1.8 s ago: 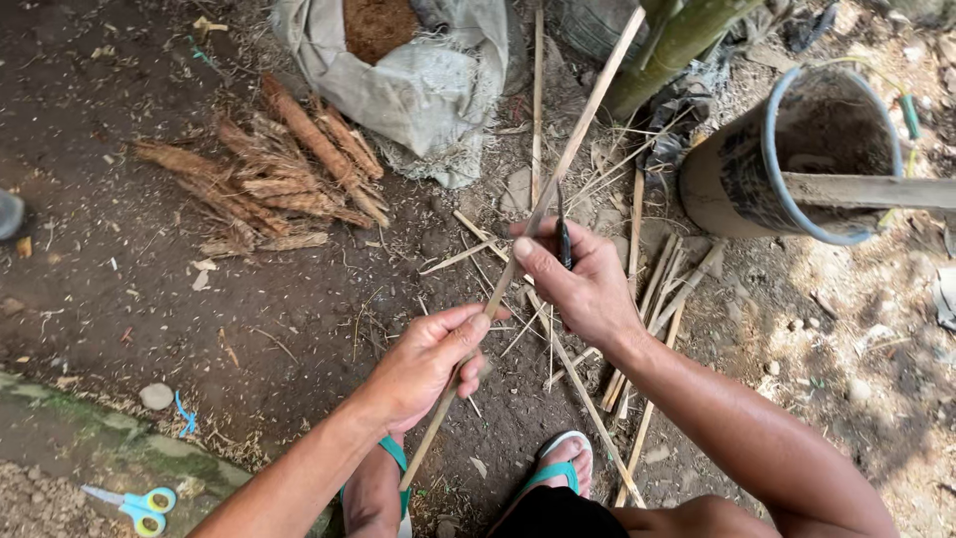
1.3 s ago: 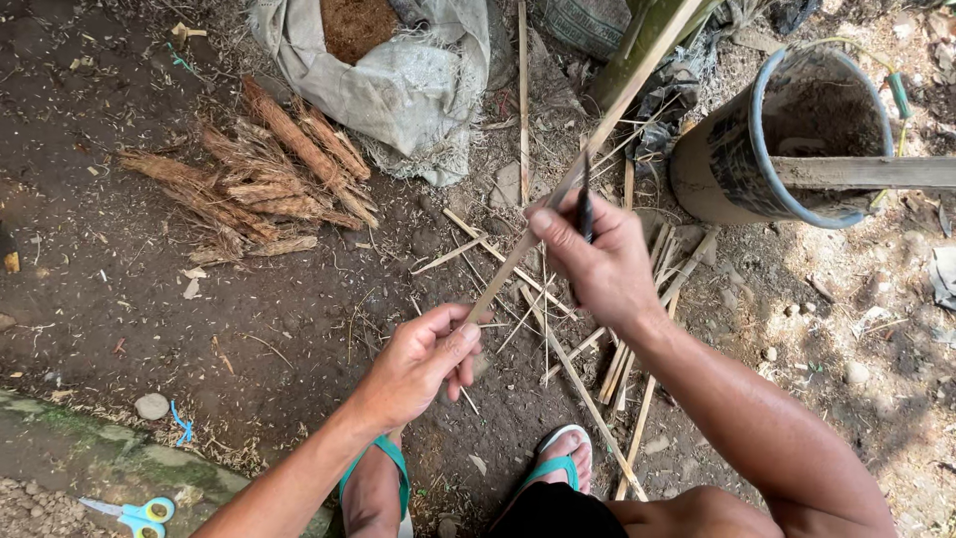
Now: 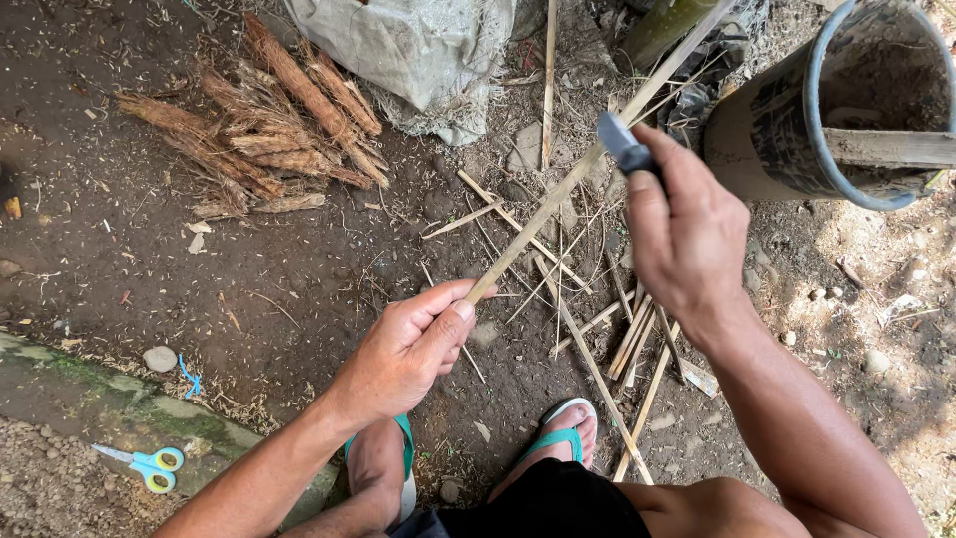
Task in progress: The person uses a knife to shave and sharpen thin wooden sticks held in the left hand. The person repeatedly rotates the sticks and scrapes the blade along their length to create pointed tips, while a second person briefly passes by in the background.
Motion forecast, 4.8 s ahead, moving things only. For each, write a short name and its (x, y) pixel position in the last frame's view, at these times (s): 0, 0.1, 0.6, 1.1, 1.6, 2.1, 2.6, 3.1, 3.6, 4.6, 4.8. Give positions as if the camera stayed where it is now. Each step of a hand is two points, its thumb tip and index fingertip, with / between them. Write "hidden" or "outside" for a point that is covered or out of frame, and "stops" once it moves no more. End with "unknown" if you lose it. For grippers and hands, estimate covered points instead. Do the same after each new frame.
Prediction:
long thin bamboo stick: (565, 188) (561, 190) (543, 173) (546, 166) (571, 156) (564, 161) (547, 173) (557, 195) (586, 228) (542, 214) (532, 230)
black utility knife with red end: (635, 157) (620, 158) (519, 248) (541, 205) (640, 127) (615, 206) (506, 306) (561, 224) (667, 165) (666, 179) (628, 198)
left hand: (468, 310)/(497, 296) (466, 311)/(493, 292) (462, 302)/(491, 279) (461, 298)/(490, 275) (460, 305)/(487, 285) (467, 304)/(496, 277) (488, 324)/(506, 286) (491, 334)/(508, 297) (475, 362)/(506, 333) (405, 333)/(434, 321) (396, 327)/(424, 310)
right hand: (651, 171)/(650, 143) (622, 183)/(625, 167) (528, 241)/(531, 230) (539, 232)/(542, 222) (632, 156)/(619, 156) (582, 215)/(590, 230) (513, 309)/(531, 301) (565, 225)/(578, 246) (667, 180)/(662, 193) (632, 171)/(650, 151) (607, 193)/(603, 178)

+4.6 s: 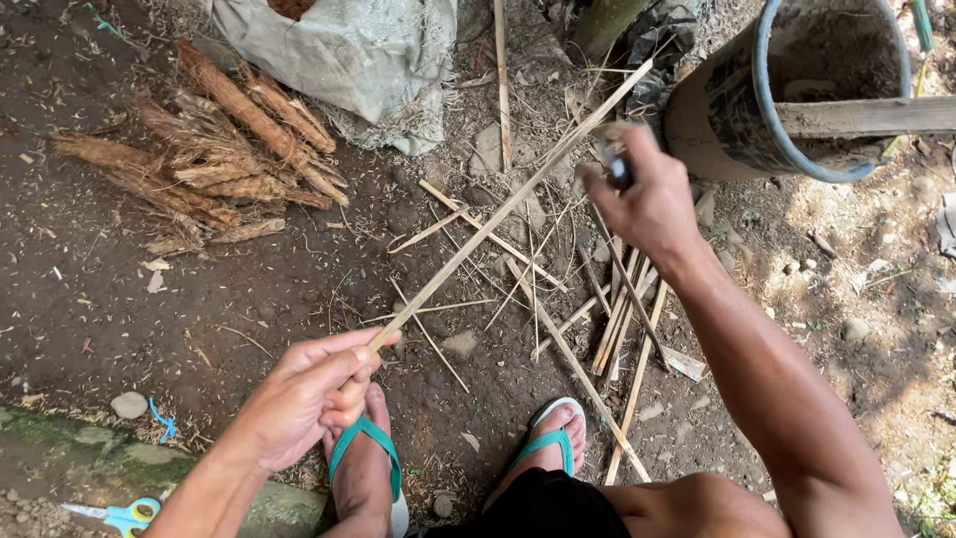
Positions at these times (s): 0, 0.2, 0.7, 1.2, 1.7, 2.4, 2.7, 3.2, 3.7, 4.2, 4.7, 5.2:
long thin bamboo stick: (497, 218) (488, 237) (405, 218) (385, 243) (451, 247) (494, 287) (510, 293) (497, 288) (506, 282) (495, 274) (527, 238) (555, 202)
black utility knife with red end: (618, 170) (582, 194) (545, 244) (510, 265) (488, 279) (546, 172) (588, 112) (600, 127) (659, 85) (685, 88) (633, 108) (696, 85)
left hand: (367, 356)/(398, 339) (357, 351)/(387, 329) (297, 242)/(305, 210) (402, 274)/(430, 284) (449, 289)/(457, 274) (487, 316)/(497, 306) (494, 333)/(509, 325) (485, 325)/(498, 312) (480, 336)/(490, 317) (469, 332)/(483, 314) (470, 346)/(489, 343) (422, 335)/(407, 283)
right hand: (584, 166)/(600, 144) (560, 191)/(555, 176) (526, 260)/(531, 262) (472, 278)/(486, 298) (494, 269)/(499, 269) (550, 172)/(550, 191) (597, 118)/(587, 137) (568, 115)/(558, 134) (617, 60)/(608, 91) (657, 51)/(648, 60) (594, 90)/(578, 115) (666, 57)/(638, 87)

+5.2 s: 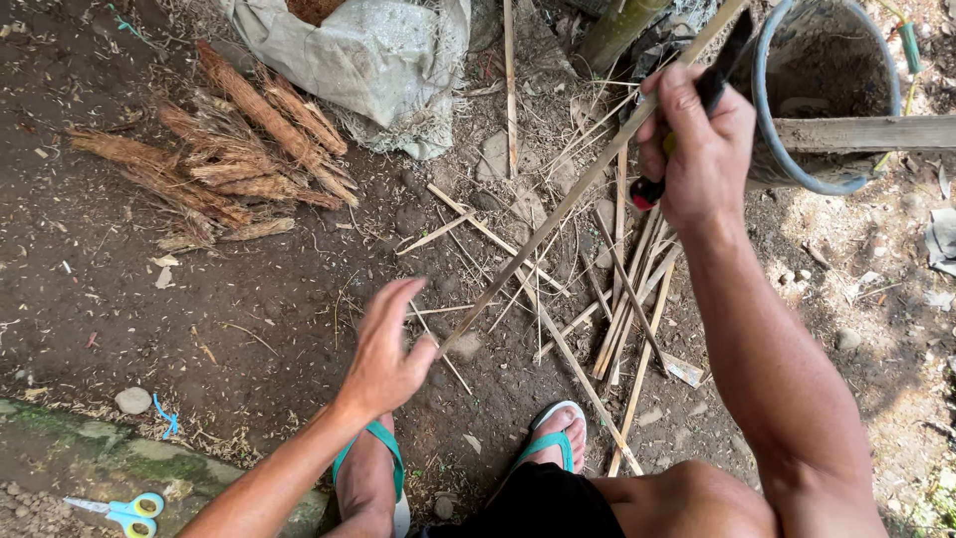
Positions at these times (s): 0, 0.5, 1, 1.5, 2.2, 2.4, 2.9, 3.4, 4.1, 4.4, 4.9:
long thin bamboo stick: (565, 206) (497, 212) (499, 218) (522, 240) (548, 295) (568, 301) (475, 219) (511, 268) (520, 270) (476, 222) (475, 218)
black utility knife with red end: (702, 99) (548, 233) (510, 281) (561, 187) (655, 108) (698, 101) (513, 271) (542, 207) (699, 142) (534, 253) (487, 295)
left hand: (429, 335)/(416, 284) (477, 302)/(506, 303) (485, 307)/(517, 309) (500, 329)/(532, 333) (513, 372)/(537, 379) (513, 388)/(541, 400) (461, 309)/(482, 297) (494, 350)/(509, 308) (482, 364)/(507, 351) (457, 309)/(479, 311) (458, 305)/(468, 307)
right hand: (674, 71)/(647, 99) (533, 224)/(558, 242) (499, 279)/(523, 277) (571, 178)/(575, 205) (665, 121)/(654, 139) (706, 110)/(695, 124) (510, 267)/(517, 272) (545, 209)/(555, 226) (682, 148)/(669, 163) (528, 253)/(543, 263) (497, 290)/(508, 287)

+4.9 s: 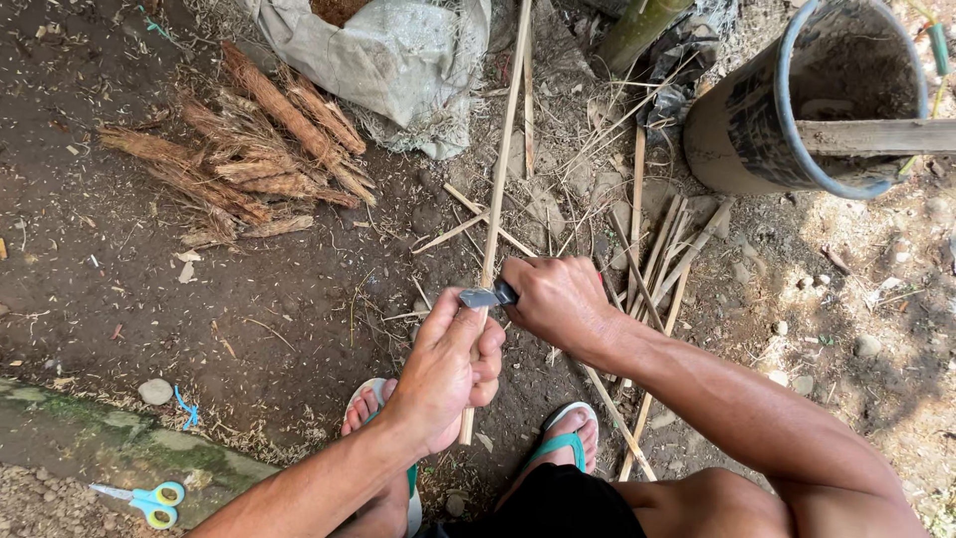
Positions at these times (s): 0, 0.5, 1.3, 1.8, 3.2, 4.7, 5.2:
long thin bamboo stick: (494, 218) (492, 224) (544, 291) (547, 294) (495, 244) (507, 241) (542, 292)
black utility knife with red end: (503, 294) (506, 266) (632, 153) (645, 142) (506, 283) (509, 305) (637, 159)
left hand: (476, 304)/(486, 306) (480, 304)/(495, 309) (501, 360)/(515, 372) (505, 360)/(516, 372) (475, 317)/(491, 326) (483, 309)/(500, 320) (500, 358)/(514, 381)
right hand: (514, 290)/(525, 288) (514, 247)/(528, 254) (636, 166)/(636, 184) (654, 147)/(655, 166) (511, 274)/(527, 283) (503, 302)/(526, 304) (637, 165)/(638, 181)

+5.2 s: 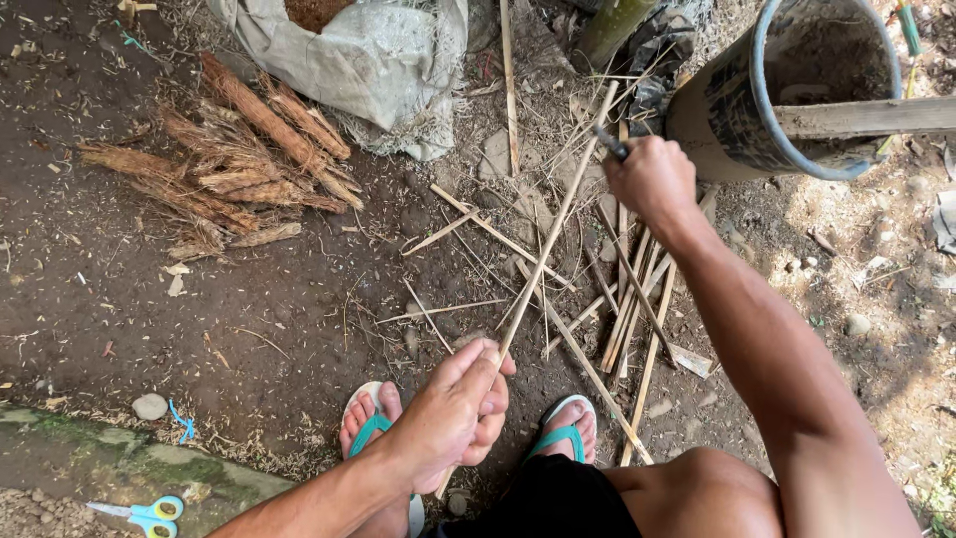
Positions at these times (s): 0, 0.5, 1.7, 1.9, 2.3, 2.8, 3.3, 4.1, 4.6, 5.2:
long thin bamboo stick: (530, 285) (515, 282) (513, 241) (533, 213) (543, 202) (466, 197) (466, 190) (493, 223) (519, 229) (512, 248)
black utility knife with red end: (620, 151) (555, 229) (556, 209) (576, 186) (588, 180) (483, 301) (481, 290) (513, 235) (575, 159) (536, 243)
left hand: (492, 353)/(506, 375) (485, 348)/(496, 365) (474, 327)/(505, 343) (474, 343)/(506, 341) (477, 339)/(507, 336) (468, 320)/(482, 304) (471, 312)/(483, 303) (485, 338)/(497, 297) (485, 352)/(499, 311) (405, 297)/(432, 269)
right hand: (620, 157)/(621, 172) (563, 231)/(571, 243) (520, 200)/(525, 240) (543, 175)/(544, 208) (556, 166)/(542, 190) (484, 301)/(506, 297) (488, 282)/(504, 287) (518, 224)/(533, 240) (577, 167)/(582, 180) (532, 239)/(519, 240)

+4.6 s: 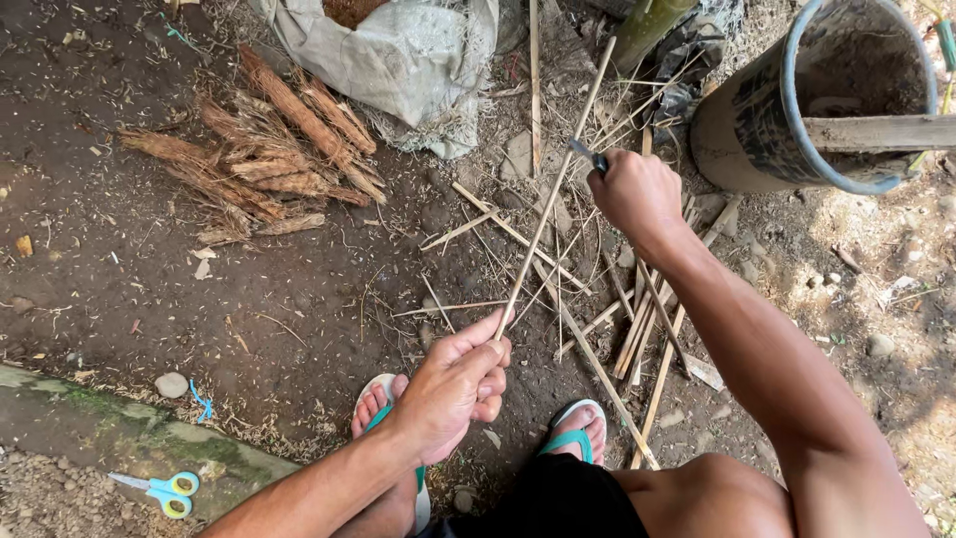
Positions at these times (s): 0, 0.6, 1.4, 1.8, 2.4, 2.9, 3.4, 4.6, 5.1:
long thin bamboo stick: (541, 229) (532, 248) (505, 252) (523, 284) (523, 296) (534, 316) (515, 284) (517, 270) (508, 275)
black utility knife with red end: (599, 163) (557, 243) (550, 222) (564, 195) (559, 224) (621, 120) (541, 256) (580, 199) (531, 260)
left hand: (502, 348)/(516, 309) (426, 289)/(453, 264) (498, 286)/(517, 305) (516, 305)/(531, 328) (517, 311)/(533, 333) (529, 324)/(543, 352) (499, 293)/(521, 313) (512, 295)/(537, 296) (509, 287)/(522, 293)
right hand: (600, 170)/(605, 184) (553, 239)/(540, 239) (546, 204)/(561, 219) (571, 182)/(582, 207) (563, 207)/(574, 228) (629, 128)/(626, 148) (547, 239)/(556, 256) (550, 178)/(552, 224) (534, 238)/(557, 257)

